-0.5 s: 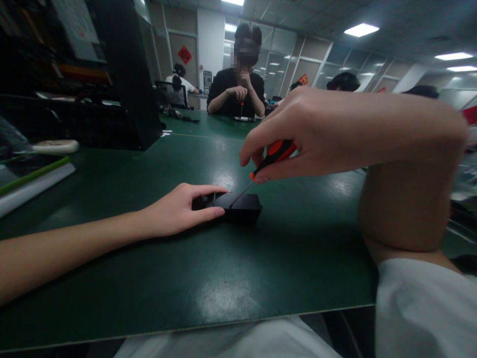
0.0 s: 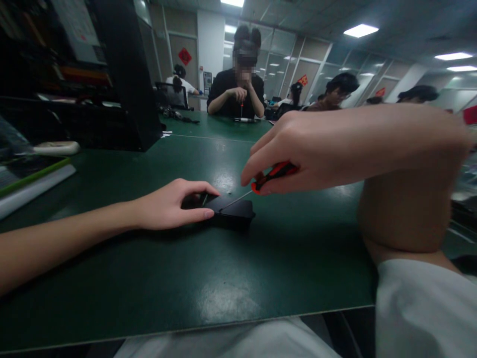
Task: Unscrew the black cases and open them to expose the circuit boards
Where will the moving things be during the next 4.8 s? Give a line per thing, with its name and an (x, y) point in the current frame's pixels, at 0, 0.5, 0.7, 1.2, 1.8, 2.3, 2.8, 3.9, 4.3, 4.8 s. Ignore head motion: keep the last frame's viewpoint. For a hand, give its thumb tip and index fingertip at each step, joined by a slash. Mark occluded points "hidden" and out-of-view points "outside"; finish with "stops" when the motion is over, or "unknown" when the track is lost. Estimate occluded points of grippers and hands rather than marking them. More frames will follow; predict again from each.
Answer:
orange and black screwdriver: (271, 176) (288, 183) (294, 187) (288, 189) (281, 214) (263, 223) (260, 211) (259, 210) (256, 212) (265, 205)
black case base with green circuit board: (225, 215) (218, 221) (218, 221) (218, 221) (220, 220) (220, 221) stops
left hand: (215, 214)/(221, 199) (223, 219)/(228, 204) (222, 219)/(227, 204) (221, 220)/(227, 205) (220, 217)/(226, 205) (220, 217)/(226, 201) (222, 218)/(227, 202) (221, 217)/(226, 201) (222, 216)/(228, 202) (221, 219)/(229, 206)
right hand: (260, 190)/(252, 189) (282, 194)/(274, 199) (288, 198)/(285, 201) (279, 200)/(271, 203) (278, 218)/(259, 215) (263, 232)/(246, 220) (263, 217)/(252, 206) (263, 216)/(248, 202) (257, 215)/(243, 204) (272, 206)/(252, 199)

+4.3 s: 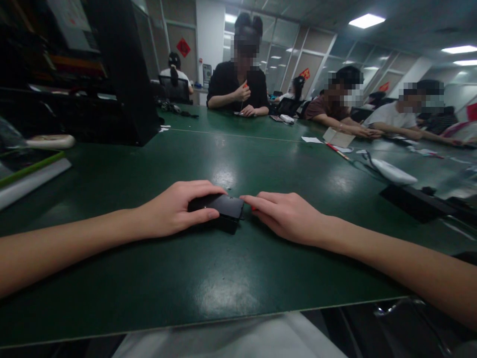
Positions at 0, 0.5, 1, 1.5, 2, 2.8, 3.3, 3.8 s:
orange and black screwdriver: (256, 208) (265, 201) (255, 203) (253, 205) (253, 204) (252, 204) (252, 203) (250, 194)
flat black case lid: (218, 204) (219, 206) (220, 205) (223, 207) (223, 204) (222, 204) (216, 186) (199, 165)
left hand: (221, 212)/(228, 198) (220, 215)/(228, 202) (220, 216)/(229, 198) (221, 217)/(235, 195) (221, 216)/(234, 194) (221, 213)/(234, 197) (219, 195)/(230, 187) (200, 155)/(213, 172)
right hand: (258, 211)/(243, 200) (273, 202)/(252, 195) (257, 207)/(241, 197) (252, 211)/(234, 199) (253, 210)/(240, 205) (253, 209)/(240, 202) (252, 210)/(237, 199) (253, 201)/(245, 190)

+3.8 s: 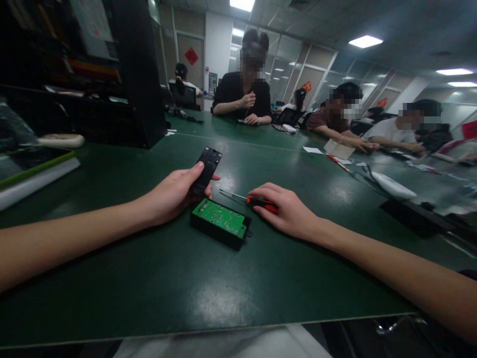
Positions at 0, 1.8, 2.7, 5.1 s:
flat black case lid: (206, 171) (228, 189) (345, 157) hidden
black rectangular case: (408, 217) hidden hidden (374, 202)
left hand: (208, 162)/(218, 178) (221, 202)/(228, 180) (226, 208)/(234, 195) (227, 210)/(231, 209)

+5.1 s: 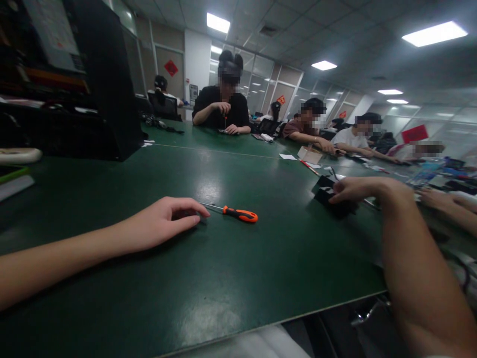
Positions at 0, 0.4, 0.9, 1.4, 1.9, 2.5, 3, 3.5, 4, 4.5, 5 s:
orange and black screwdriver: (231, 212) (231, 212) (218, 236) (227, 234) (233, 232) (257, 209) (258, 154) (238, 165) (231, 169) (230, 166) (231, 176)
black rectangular case: (339, 200) (244, 191) (210, 216) (216, 212) stops
left hand: (204, 219)/(210, 218) (201, 206)/(205, 196) (206, 223)/(212, 203) (205, 220)/(209, 200) stops
right hand: (322, 195)/(330, 192) (243, 202)/(238, 184) (227, 249)/(217, 207) (235, 231)/(221, 196) (239, 232)/(244, 217) (264, 211)/(259, 204) (275, 120)/(253, 136) (245, 164)/(228, 158) (225, 167)/(215, 168) (229, 174)/(220, 178) (214, 182)/(229, 183)

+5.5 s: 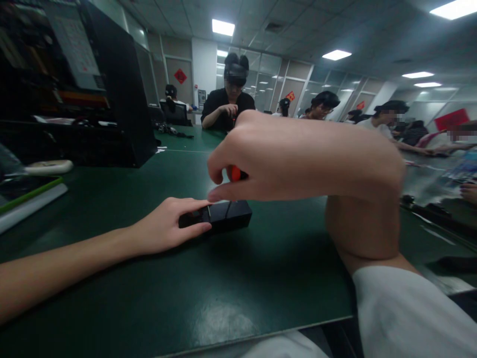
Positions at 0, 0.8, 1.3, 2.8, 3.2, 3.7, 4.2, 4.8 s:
orange and black screwdriver: (236, 179) (242, 175) (249, 173) (246, 163) stops
right hand: (215, 195)/(229, 185) (225, 183)/(230, 175) (243, 185)/(232, 178) (241, 173)/(225, 160) (235, 165)/(226, 154) (233, 162)/(232, 158) (239, 163)/(228, 154) (238, 168)/(225, 161)

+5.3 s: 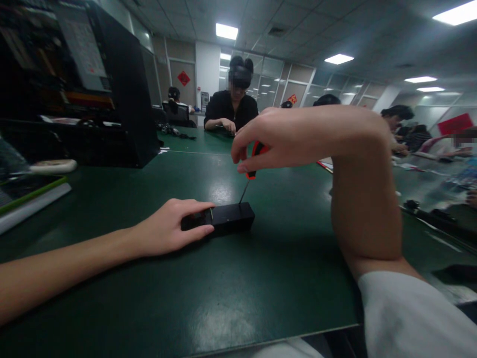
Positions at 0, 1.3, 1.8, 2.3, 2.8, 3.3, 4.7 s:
orange and black screwdriver: (254, 163) hidden (260, 204) (261, 211) (262, 217) (261, 225) (241, 221)
black rectangular case: (227, 218) (206, 225) stops

